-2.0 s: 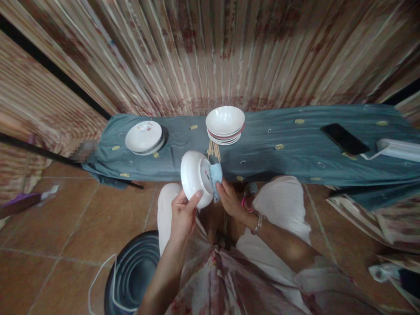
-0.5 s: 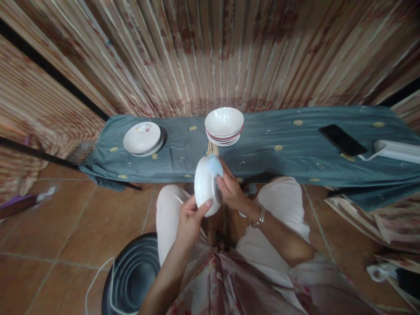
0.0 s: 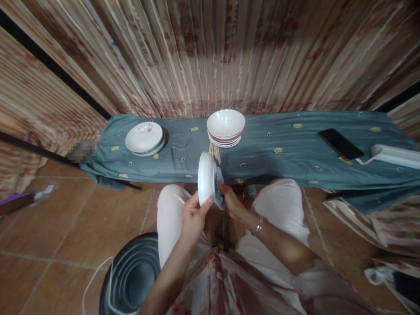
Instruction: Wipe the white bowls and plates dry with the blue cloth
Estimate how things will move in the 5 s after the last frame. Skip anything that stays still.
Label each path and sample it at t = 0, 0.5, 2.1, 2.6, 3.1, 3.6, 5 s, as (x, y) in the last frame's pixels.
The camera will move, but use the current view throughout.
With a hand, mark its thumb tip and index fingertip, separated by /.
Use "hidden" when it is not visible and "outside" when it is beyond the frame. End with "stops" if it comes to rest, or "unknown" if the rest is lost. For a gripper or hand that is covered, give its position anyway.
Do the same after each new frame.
white floral plate: (207, 179) (208, 179) (261, 150) (261, 141) stops
white floral plate: (144, 137) (144, 137) (144, 137) (144, 137) (144, 137) (144, 137) (154, 145)
light blue cloth: (219, 187) (223, 210) (260, 174) (258, 169) (257, 164) (236, 178) (203, 191)
left hand: (213, 197)/(214, 192) (216, 201)/(221, 188) (247, 181)/(249, 159) (251, 167)/(251, 148) (249, 165)/(249, 146) (222, 175)/(226, 161) (158, 160)/(163, 156)
right hand: (216, 182)/(210, 189) (222, 185)/(211, 195) (264, 163)/(261, 164) unknown

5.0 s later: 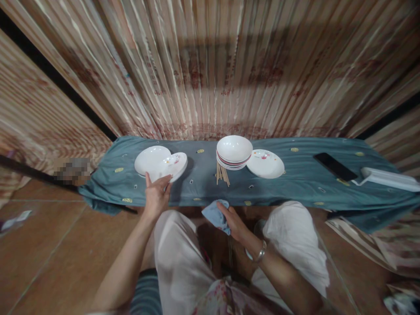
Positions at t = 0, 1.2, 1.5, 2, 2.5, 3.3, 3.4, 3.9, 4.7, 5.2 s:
white floral plate: (169, 168) (233, 219) (237, 225) (243, 233) (243, 234) (234, 228) (236, 229) (242, 234) (237, 231) (233, 228)
light blue cloth: (217, 215) (255, 213) (267, 212) (223, 241) (218, 215) (228, 240) (223, 245) (210, 217) (237, 204) (241, 239)
left hand: (171, 183)/(174, 178) (214, 230)/(218, 224) (220, 235)/(220, 229) (222, 238)/(222, 240) (223, 240)/(225, 237) (216, 235)/(218, 237) (218, 236)/(218, 237) (220, 238)/(220, 228) (220, 238)/(219, 226) (217, 237)/(215, 224)

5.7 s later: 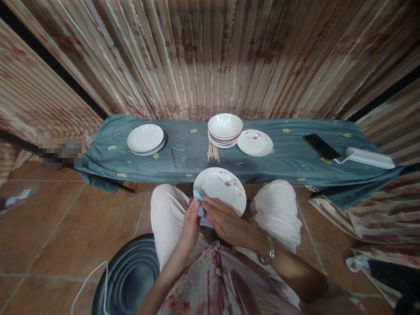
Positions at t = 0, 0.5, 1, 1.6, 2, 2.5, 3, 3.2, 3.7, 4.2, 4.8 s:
white floral plate: (220, 195) (222, 198) (226, 202) (222, 201) (214, 194) (212, 192) (214, 193) (213, 193) (210, 188) (209, 191) (214, 195)
light blue cloth: (201, 207) (202, 202) (201, 200) (212, 183) (224, 182) (222, 206) (204, 190) (212, 183) (213, 201) (211, 206) (208, 213)
left hand: (200, 201)/(205, 198) (198, 205)/(205, 195) (216, 220)/(209, 203) (219, 223)/(209, 198) (215, 215)/(203, 194) (213, 213)/(200, 193) (213, 214)/(201, 193) (214, 215)/(201, 192) (209, 209)/(198, 190) (204, 208)/(196, 192) (202, 208)/(201, 196)
right hand: (207, 215)/(196, 205) (205, 209)/(196, 192) (204, 206)/(196, 190) (213, 182)/(206, 172) (227, 182)/(222, 173) (225, 206)/(215, 200) (210, 195)/(200, 188) (216, 187)/(207, 180) (217, 207)/(208, 201) (218, 217)/(209, 210) (218, 227)/(204, 215)

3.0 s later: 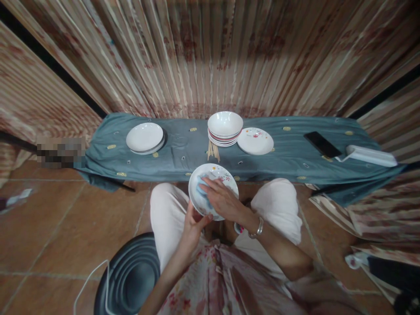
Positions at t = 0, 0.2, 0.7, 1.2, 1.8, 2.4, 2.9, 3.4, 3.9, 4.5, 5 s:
white floral plate: (213, 192) (213, 192) (209, 187) (208, 190) (214, 194) (229, 205) (220, 198) (212, 191) (217, 196) (208, 189) (207, 188)
light blue cloth: (204, 189) (212, 182) (213, 200) (211, 205) (207, 212) (198, 188) (226, 185) (233, 195) (240, 187) (235, 197) (229, 207)
left hand: (213, 213)/(201, 192) (213, 214)/(201, 191) (208, 208)/(198, 189) (203, 207)/(196, 191) (202, 207)/(201, 195) (215, 219)/(212, 202) (213, 218)/(205, 196) (214, 213)/(199, 190) (203, 213)/(207, 200) (208, 208)/(201, 193) (209, 209)/(203, 195)
right hand: (210, 194)/(199, 187) (216, 186)/(207, 178) (217, 206)/(208, 200) (218, 216)/(208, 209) (218, 226)/(204, 214) (209, 200)/(194, 191) (225, 179)/(226, 176) (227, 192)/(230, 200) (235, 184)/(236, 189) (229, 192)/(232, 202) (223, 200)/(222, 206)

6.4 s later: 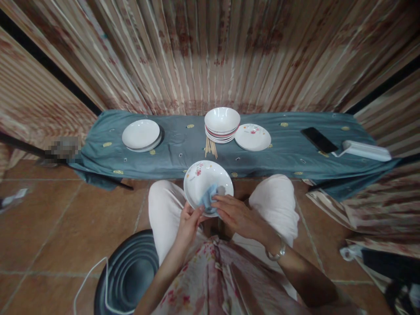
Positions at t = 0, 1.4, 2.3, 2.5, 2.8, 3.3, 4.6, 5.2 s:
white floral plate: (209, 188) (211, 190) (217, 195) (214, 193) (210, 188) (213, 190) (218, 197) (220, 203)
light blue cloth: (210, 199) (215, 203) (208, 177) (216, 176) (216, 189) (204, 187) (219, 209) (229, 202)
left hand: (205, 205)/(202, 196) (208, 206)/(206, 197) (212, 210)/(210, 197) (212, 209)/(208, 197) (207, 205)/(205, 197) (210, 207)/(207, 194) (199, 199)/(210, 201) (204, 209)/(200, 194)
right hand: (218, 210)/(209, 207) (227, 214)/(216, 211) (215, 187)/(208, 178) (223, 188)/(215, 179) (223, 203)/(214, 196) (214, 196)/(205, 188) (231, 218)/(225, 219) (229, 210)/(230, 212)

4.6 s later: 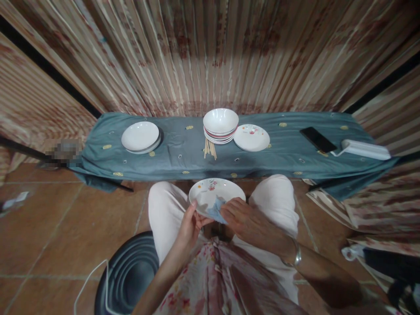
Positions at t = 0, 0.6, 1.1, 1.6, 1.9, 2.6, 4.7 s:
white floral plate: (217, 198) (219, 204) (222, 209) (216, 202) (217, 200) (218, 194) (221, 192)
light blue cloth: (219, 210) (228, 203) (229, 198) (217, 187) (216, 192) (217, 186) (222, 209)
left hand: (199, 201)/(209, 202) (203, 210)/(199, 195) (217, 219)/(214, 217) (218, 205)/(214, 204) (219, 204)/(216, 203) (218, 205)/(216, 204) (223, 203)/(217, 210)
right hand: (230, 218)/(224, 220) (228, 211)/(230, 213) (229, 207)/(233, 206) (227, 202)/(220, 189) (224, 199)/(221, 181) (221, 199)/(215, 182) (221, 196)/(220, 201)

